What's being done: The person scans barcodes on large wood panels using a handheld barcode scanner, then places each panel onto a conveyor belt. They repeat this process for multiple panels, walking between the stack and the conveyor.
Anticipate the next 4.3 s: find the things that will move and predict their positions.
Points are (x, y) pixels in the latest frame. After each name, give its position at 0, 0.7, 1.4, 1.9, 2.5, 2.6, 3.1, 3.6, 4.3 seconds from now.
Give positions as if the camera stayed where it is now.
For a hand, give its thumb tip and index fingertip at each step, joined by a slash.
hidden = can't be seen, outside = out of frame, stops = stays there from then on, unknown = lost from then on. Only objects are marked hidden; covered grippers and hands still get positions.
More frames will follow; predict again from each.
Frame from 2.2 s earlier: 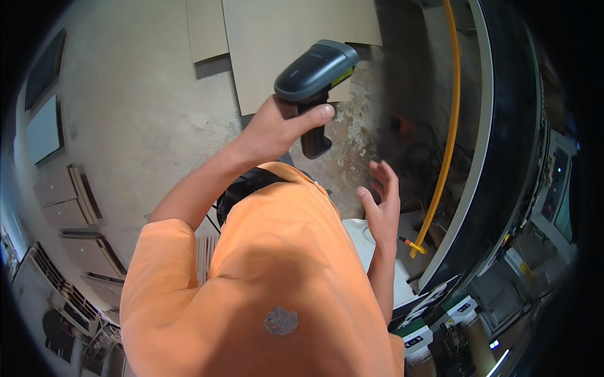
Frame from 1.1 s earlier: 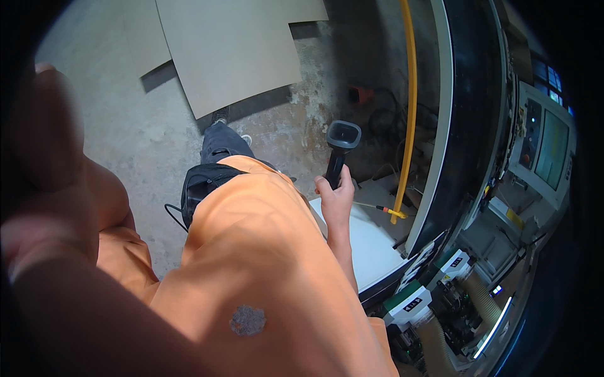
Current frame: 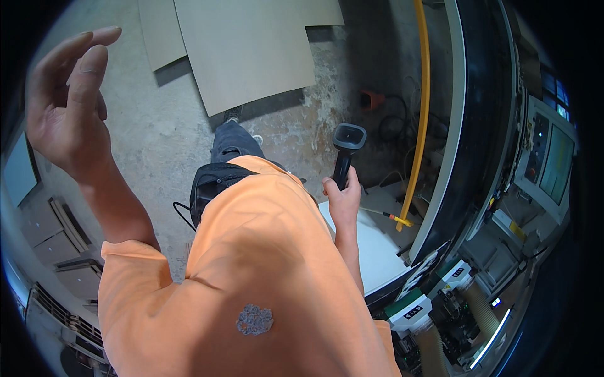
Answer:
black handheld barcode scanner: (346, 151) (339, 153) (334, 150) (284, 118) (196, 93) (199, 94) (203, 94) (225, 126) (201, 83)
large wood panel with barcode label: (245, 45) (245, 45) (245, 45) (245, 45) (245, 45) (238, 40) (241, 27) (283, 48) (392, 172)
left hand: (93, 55)/(92, 36) (92, 58)/(99, 42) (91, 75)/(101, 67) (296, 133)/(279, 136) (201, 98)/(196, 102) (203, 99)/(199, 102) (211, 96)/(209, 100) (233, 128)/(231, 132) (211, 79)/(210, 78)
right hand: (328, 179)/(334, 171) (322, 180)/(329, 175) (318, 180)/(325, 173) (272, 151)/(292, 131) (252, 114)/(255, 118) (254, 105)/(255, 110) (270, 97)/(266, 100) (323, 168)/(321, 166) (428, 307)/(420, 303)

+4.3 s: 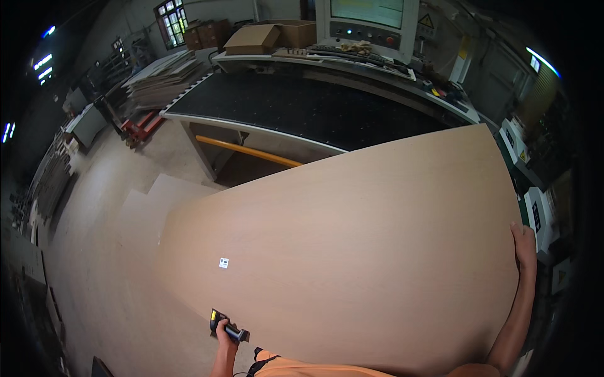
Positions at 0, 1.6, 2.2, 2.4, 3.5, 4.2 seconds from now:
black handheld barcode scanner: (225, 326) (280, 163) (277, 114) (281, 108) (244, 142) (221, 147)
large wood panel with barcode label: (335, 254) (336, 147) (325, 157) (323, 157) (341, 138) (358, 154)
left hand: (226, 321)/(227, 320) (284, 162)/(282, 170) (281, 118)/(277, 122) (284, 111)/(280, 114) (245, 143)/(246, 147) (224, 142)/(227, 145)
right hand: (514, 222)/(510, 230) (467, 186)/(467, 189) (434, 177)/(439, 172) (434, 178)/(439, 173) (425, 190)/(432, 184) (401, 177)/(412, 174)

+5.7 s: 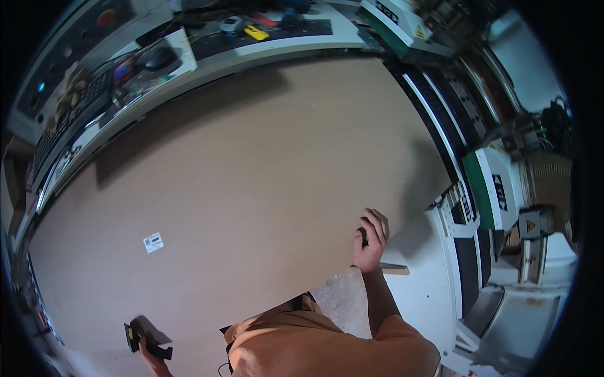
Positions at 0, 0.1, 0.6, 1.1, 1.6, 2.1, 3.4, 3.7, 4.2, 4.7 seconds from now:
black handheld barcode scanner: (142, 342) (140, 342) (127, 325) (139, 334) (165, 345) outside outside outside outside outside
large wood panel with barcode label: (236, 203) (244, 199) (251, 190) (221, 199) (179, 219) (173, 208) stops
left hand: (140, 338)/(142, 332) (139, 338)/(142, 333) (137, 330)/(140, 323) (140, 330)/(146, 329) (169, 344)/(174, 343) outside outside outside outside outside
right hand: (363, 232)/(365, 222) (363, 232)/(365, 223) (361, 233)/(363, 227) (363, 228)/(363, 222) (325, 256)/(330, 242) (302, 319)/(302, 308) outside outside outside outside

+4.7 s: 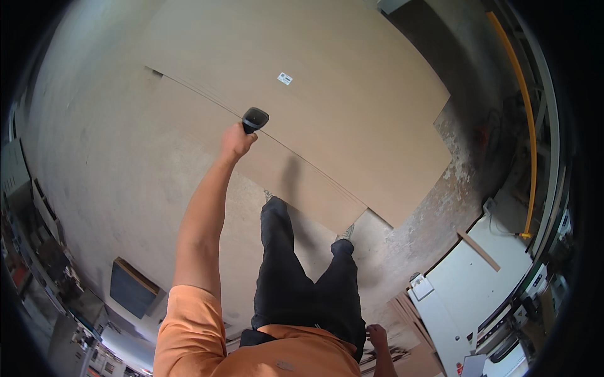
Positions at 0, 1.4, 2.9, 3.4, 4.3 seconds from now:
black handheld barcode scanner: (253, 123) (286, 184) (386, 354) (437, 333) (497, 307)
left hand: (255, 136)/(246, 134) (285, 194)/(280, 192) (382, 359)/(383, 350) (433, 339)/(434, 332) (495, 309)/(496, 303)
right hand: (370, 325)/(368, 326) (303, 330)/(304, 330) outside (436, 360)/(436, 358) (480, 280)/(479, 279)

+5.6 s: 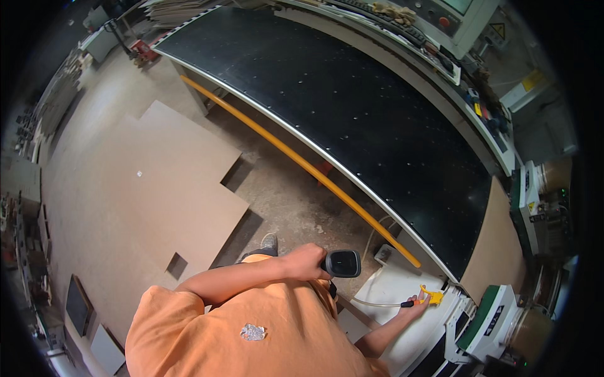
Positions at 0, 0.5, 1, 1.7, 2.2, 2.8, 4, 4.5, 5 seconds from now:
black handheld barcode scanner: (339, 264) (328, 239) (205, 186) (235, 217) (265, 256) (298, 257) (306, 215) (298, 195) (303, 200)
yellow air blow gun: (431, 297) (344, 217) (253, 242) (251, 297) (296, 324) (321, 305) (379, 350) (310, 321) (293, 312)
left hand: (326, 277)/(324, 266) (314, 254)/(317, 240) (211, 183)/(215, 189) (243, 225)/(242, 225) (269, 265)/(264, 263) (296, 269)/(293, 264) (308, 225)/(305, 223) (308, 197)/(306, 205) (311, 204)/(309, 212)
right hand: (431, 294)/(427, 288) (349, 242)/(337, 249) (281, 251)/(283, 261) (271, 303)/(272, 309) (298, 328)/(298, 336) (320, 315)/(315, 311) (369, 350)/(361, 335) (320, 326)/(302, 316) (300, 319)/(289, 318)

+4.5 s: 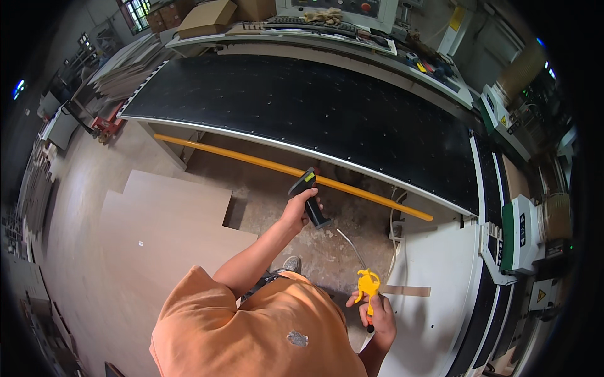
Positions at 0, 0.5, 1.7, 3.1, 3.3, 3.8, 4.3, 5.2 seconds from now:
black handheld barcode scanner: (307, 193) (313, 194) (362, 255) (322, 234) (308, 222) (270, 172) (298, 163) (289, 128)
yellow air blow gun: (368, 285) (350, 290) (426, 323) (431, 278) (398, 243) (348, 227) (375, 209) (480, 261)
left hand: (316, 190)/(317, 199) (321, 193)/(322, 202) (365, 265)/(359, 265) (328, 242)/(326, 244) (313, 228)/(311, 232) (278, 168)/(279, 176) (306, 163)/(303, 169) (295, 124)/(296, 132)
right hand: (377, 293)/(356, 295) (355, 299)/(344, 306) (420, 326)/(410, 316) (427, 282)/(414, 280) (398, 252)/(383, 256) (357, 235)/(343, 243) (382, 217)/(367, 225) (477, 260)/(465, 257)

